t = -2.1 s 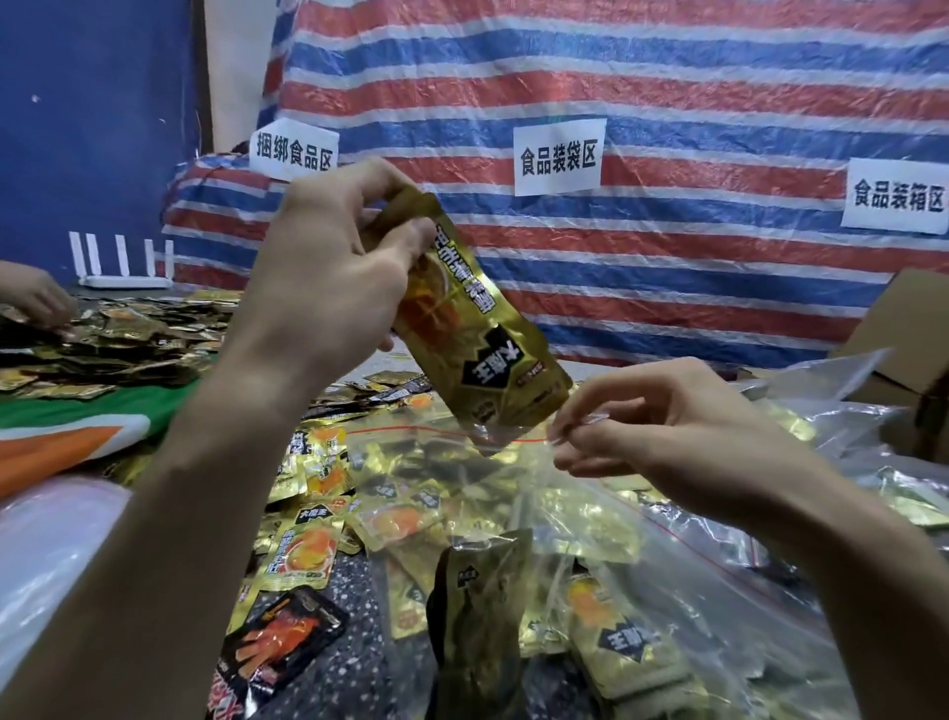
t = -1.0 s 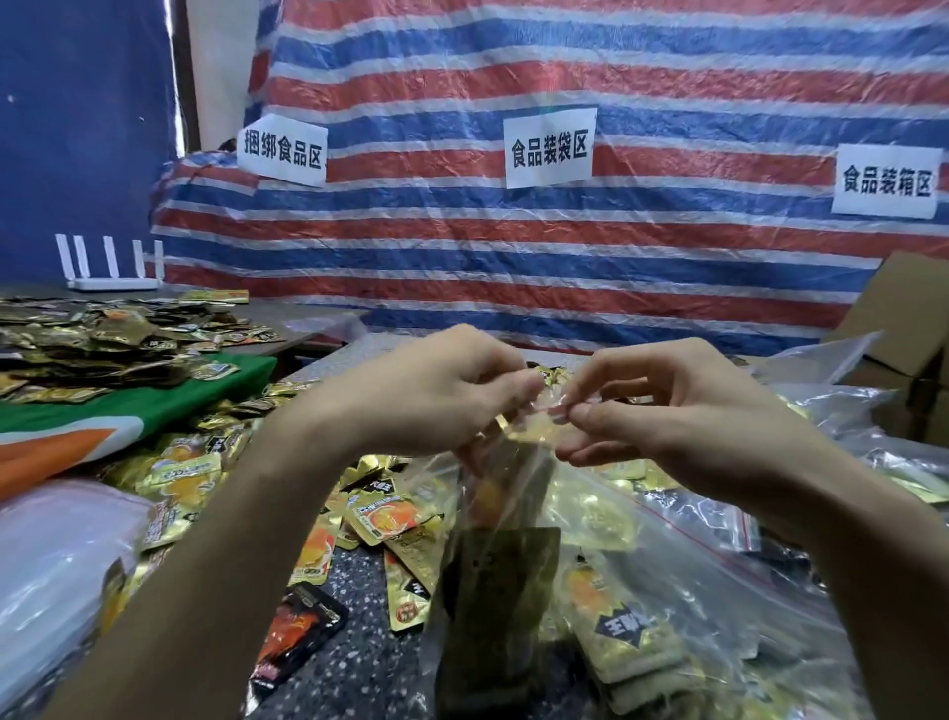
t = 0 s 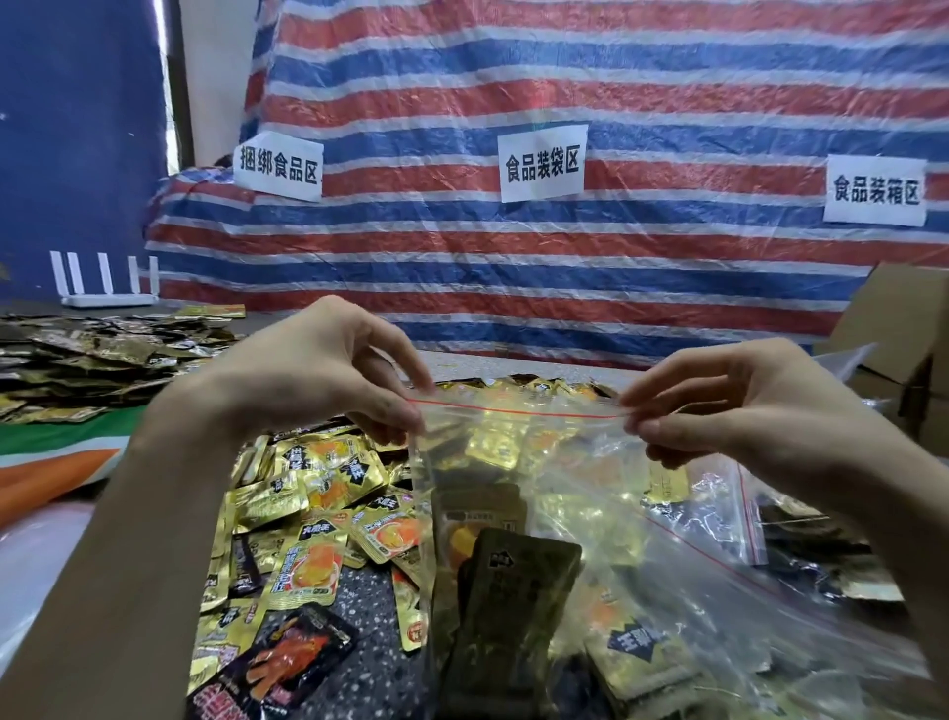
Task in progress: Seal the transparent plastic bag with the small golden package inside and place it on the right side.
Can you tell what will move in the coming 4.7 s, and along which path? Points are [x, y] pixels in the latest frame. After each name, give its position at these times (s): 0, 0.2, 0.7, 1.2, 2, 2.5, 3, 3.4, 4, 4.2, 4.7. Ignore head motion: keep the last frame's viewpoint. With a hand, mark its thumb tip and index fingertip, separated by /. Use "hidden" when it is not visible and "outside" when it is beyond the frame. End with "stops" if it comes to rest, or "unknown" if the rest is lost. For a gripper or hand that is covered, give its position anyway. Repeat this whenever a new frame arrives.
clear zip bag with red seal line: [519, 549] [513, 551] [511, 552] [512, 582] [524, 575] [514, 560] [499, 552] [519, 534] [486, 408] [499, 350] [608, 483]
gold snack packet bundle with black logo: [477, 534] [468, 532] [479, 537] [478, 569] [482, 583] [471, 565] [444, 551] [476, 530] [462, 400] [485, 357] hidden
left hand: [419, 426]/[435, 395] [410, 434]/[417, 422] [448, 429]/[447, 428] [476, 448]/[474, 450] [474, 451]/[464, 465] [435, 432]/[423, 444] [406, 414]/[383, 428] [453, 402]/[432, 412] [470, 241]/[452, 263] [508, 214]/[507, 232] [676, 449]/[684, 439]
right hand: [643, 451]/[625, 418] [638, 454]/[630, 425] [551, 428]/[543, 359] [455, 441]/[460, 443] [506, 450]/[518, 473] [587, 463]/[589, 469] [607, 467]/[636, 486] [629, 457]/[676, 487] [669, 360]/[710, 420] [683, 347]/[705, 421] [698, 365]/[692, 417]

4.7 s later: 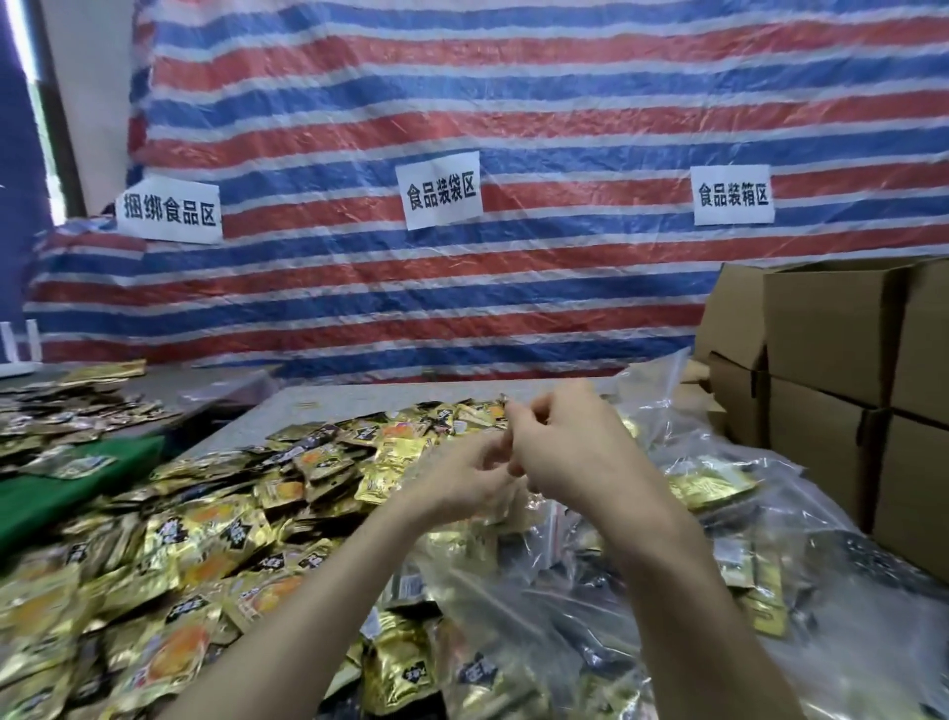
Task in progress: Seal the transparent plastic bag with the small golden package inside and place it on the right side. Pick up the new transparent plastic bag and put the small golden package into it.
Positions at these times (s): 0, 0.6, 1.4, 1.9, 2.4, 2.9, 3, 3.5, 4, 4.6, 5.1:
clear zip bag with red seal line: hidden hidden hidden [243, 515] [307, 595] [317, 588] [301, 621] [317, 627] [311, 572] [331, 574] [332, 569]
left hand: [524, 471]/[534, 459] [245, 548]/[252, 530] outside [327, 462]/[331, 453] [352, 568]/[356, 553] [355, 483]/[369, 513] [360, 490]/[374, 522] [371, 541]/[336, 533] [300, 462]/[288, 479] [261, 446]/[258, 461] unknown
right hand: [508, 398]/[512, 446] [335, 505]/[337, 503] [327, 520]/[330, 521] [376, 384]/[375, 485] [385, 497]/[387, 528] [341, 531]/[347, 557] [337, 547]/[344, 567] [340, 475]/[372, 533] [392, 495]/[318, 503] [396, 503]/[400, 523] [379, 510]/[394, 527]

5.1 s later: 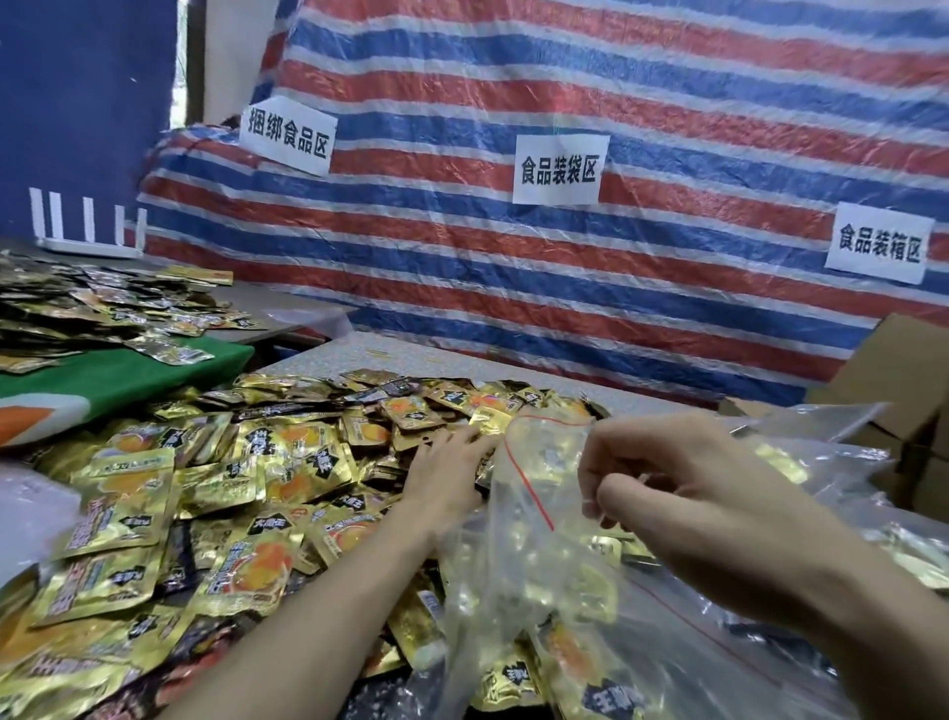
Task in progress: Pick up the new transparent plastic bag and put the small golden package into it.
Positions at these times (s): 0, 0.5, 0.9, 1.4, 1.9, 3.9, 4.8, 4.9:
clear zip bag with red seal line: [519, 542] [513, 563] [500, 581] [457, 561] [447, 603] [596, 577] [531, 553] [527, 573]
banded gold snack packet bundle: hidden [452, 411] [455, 259] [505, 366] [482, 376] [566, 704] [513, 664] [513, 676]
gold snack packet bundle with barcode: hidden hidden hidden hidden hidden hidden [469, 255] [524, 287]
right hand: [597, 490]/[595, 513] [590, 494]/[593, 520] [553, 496]/[559, 528] [556, 475]/[550, 511] [576, 499]/[554, 510] [726, 409]/[678, 427] [611, 429]/[600, 453] [609, 429]/[598, 453]

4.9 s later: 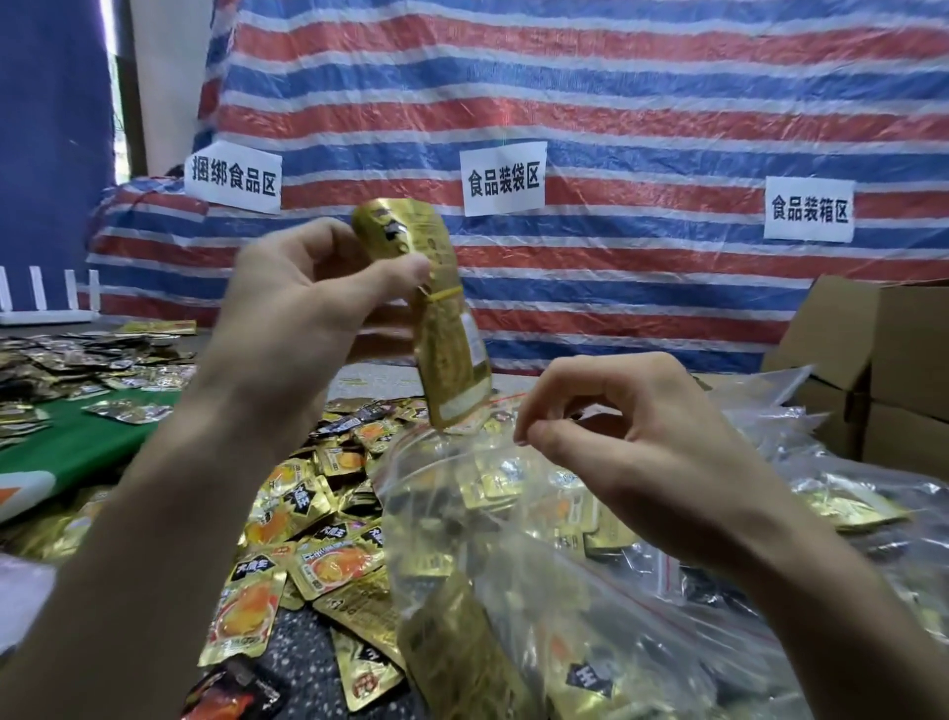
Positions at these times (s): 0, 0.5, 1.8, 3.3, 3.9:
clear zip bag with red seal line: [467, 564] [494, 548] [422, 585] [451, 606] [440, 613]
banded gold snack packet bundle: [460, 653] [470, 626] [450, 657] [524, 679] [513, 693]
gold snack packet bundle with barcode: [437, 315] [521, 533] [367, 655] [409, 653] [413, 675]
left hand: [422, 257]/[416, 250] [548, 326]/[515, 460] [359, 447]/[384, 439] [453, 463]/[446, 462] [495, 466]/[454, 481]
right hand: [527, 428]/[515, 450] [547, 372]/[539, 388] [555, 508]/[533, 499] [437, 456]/[435, 458] [449, 450]/[458, 468]

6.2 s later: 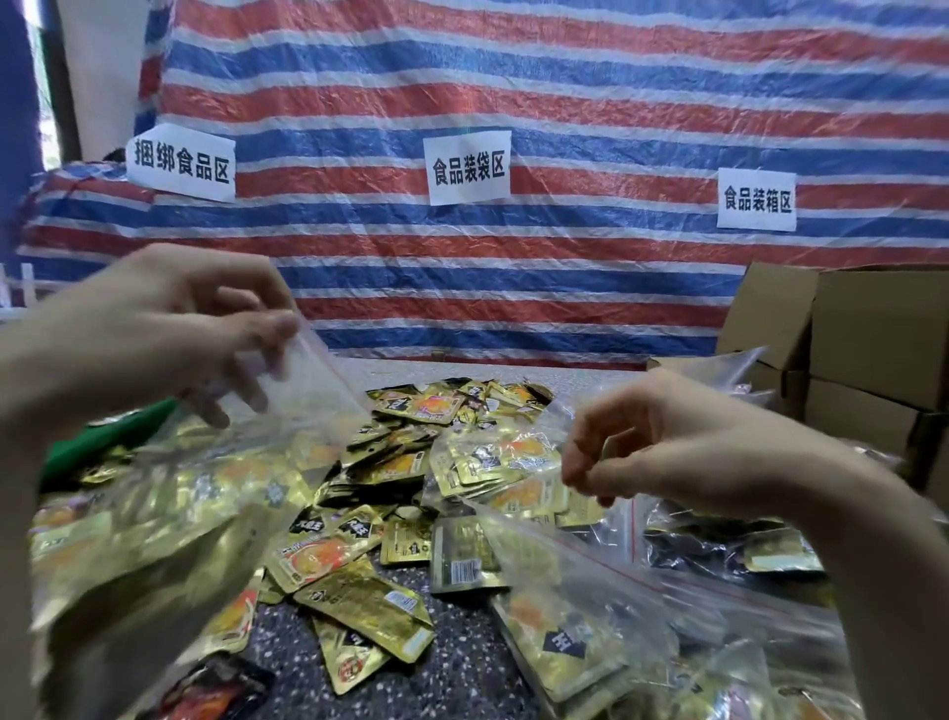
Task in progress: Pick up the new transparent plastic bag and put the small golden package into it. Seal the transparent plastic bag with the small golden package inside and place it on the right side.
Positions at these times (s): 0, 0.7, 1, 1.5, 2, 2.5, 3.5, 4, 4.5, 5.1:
clear zip bag with red seal line: [193, 520] [656, 460] [661, 470] hidden hidden hidden hidden hidden hidden hidden
clear plastic bag: hidden hidden hidden hidden hidden outside [460, 532] [488, 555] [482, 506] [436, 495]
left hand: [289, 319]/[281, 322] [683, 387]/[680, 393] [680, 481]/[687, 443] [306, 606]/[313, 582] outside outside [429, 431]/[405, 439] [488, 358]/[458, 451] [411, 369]/[427, 402] [382, 349]/[429, 376]
right hand: [574, 485]/[566, 486] [700, 382]/[715, 392] [671, 382]/[649, 360] [493, 459]/[484, 465] [469, 477]/[459, 485] [478, 456]/[468, 456] [565, 432]/[534, 481] [490, 492]/[521, 504] [543, 429]/[543, 438] [543, 434]/[535, 441]

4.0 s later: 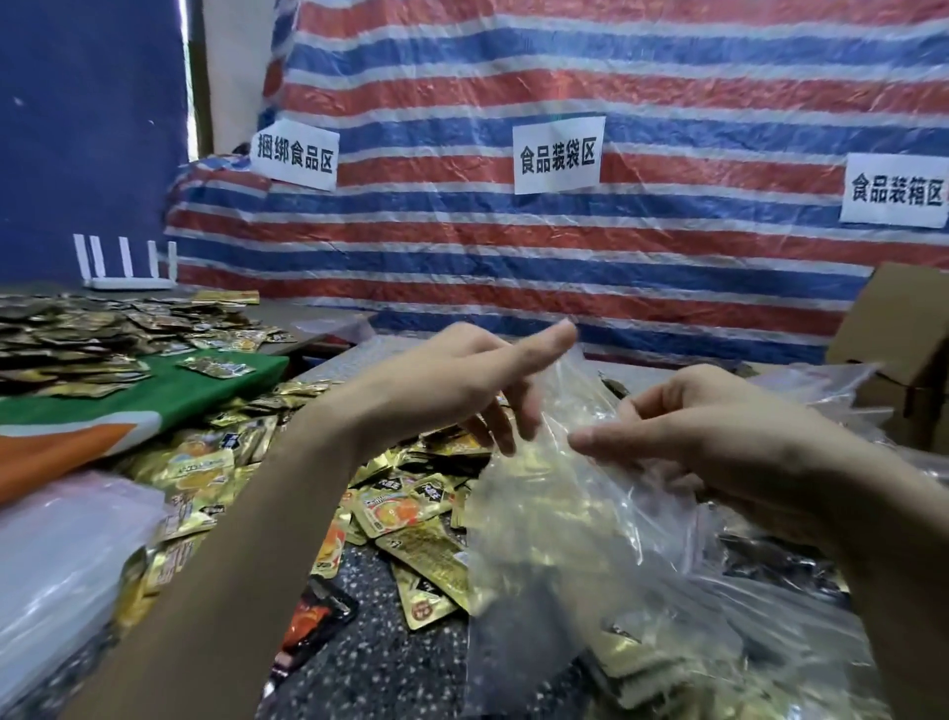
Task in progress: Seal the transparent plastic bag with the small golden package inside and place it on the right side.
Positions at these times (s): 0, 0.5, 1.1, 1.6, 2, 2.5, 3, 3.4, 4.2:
clear plastic bag: [564, 520] [559, 476] [516, 461] [485, 497] [484, 499] [490, 501] [482, 483] [494, 495] [509, 517]
small gold snack packet bundle: hidden hidden hidden hidden hidden [403, 236] [527, 338] [519, 444] [483, 652]
left hand: [578, 336]/[539, 423] [502, 342]/[514, 374] [473, 325]/[513, 354] [391, 473]/[378, 415] [400, 456]/[348, 435] [381, 207]/[376, 177] [549, 316]/[548, 246] [550, 331]/[563, 347] [432, 333]/[458, 302]
right hand: [571, 460]/[598, 479] [626, 409]/[624, 420] [629, 409]/[620, 417] [557, 435]/[549, 447] [551, 439]/[549, 453] [550, 453]/[542, 467] [556, 396]/[544, 396] [565, 370]/[559, 358] [579, 389]/[572, 394]

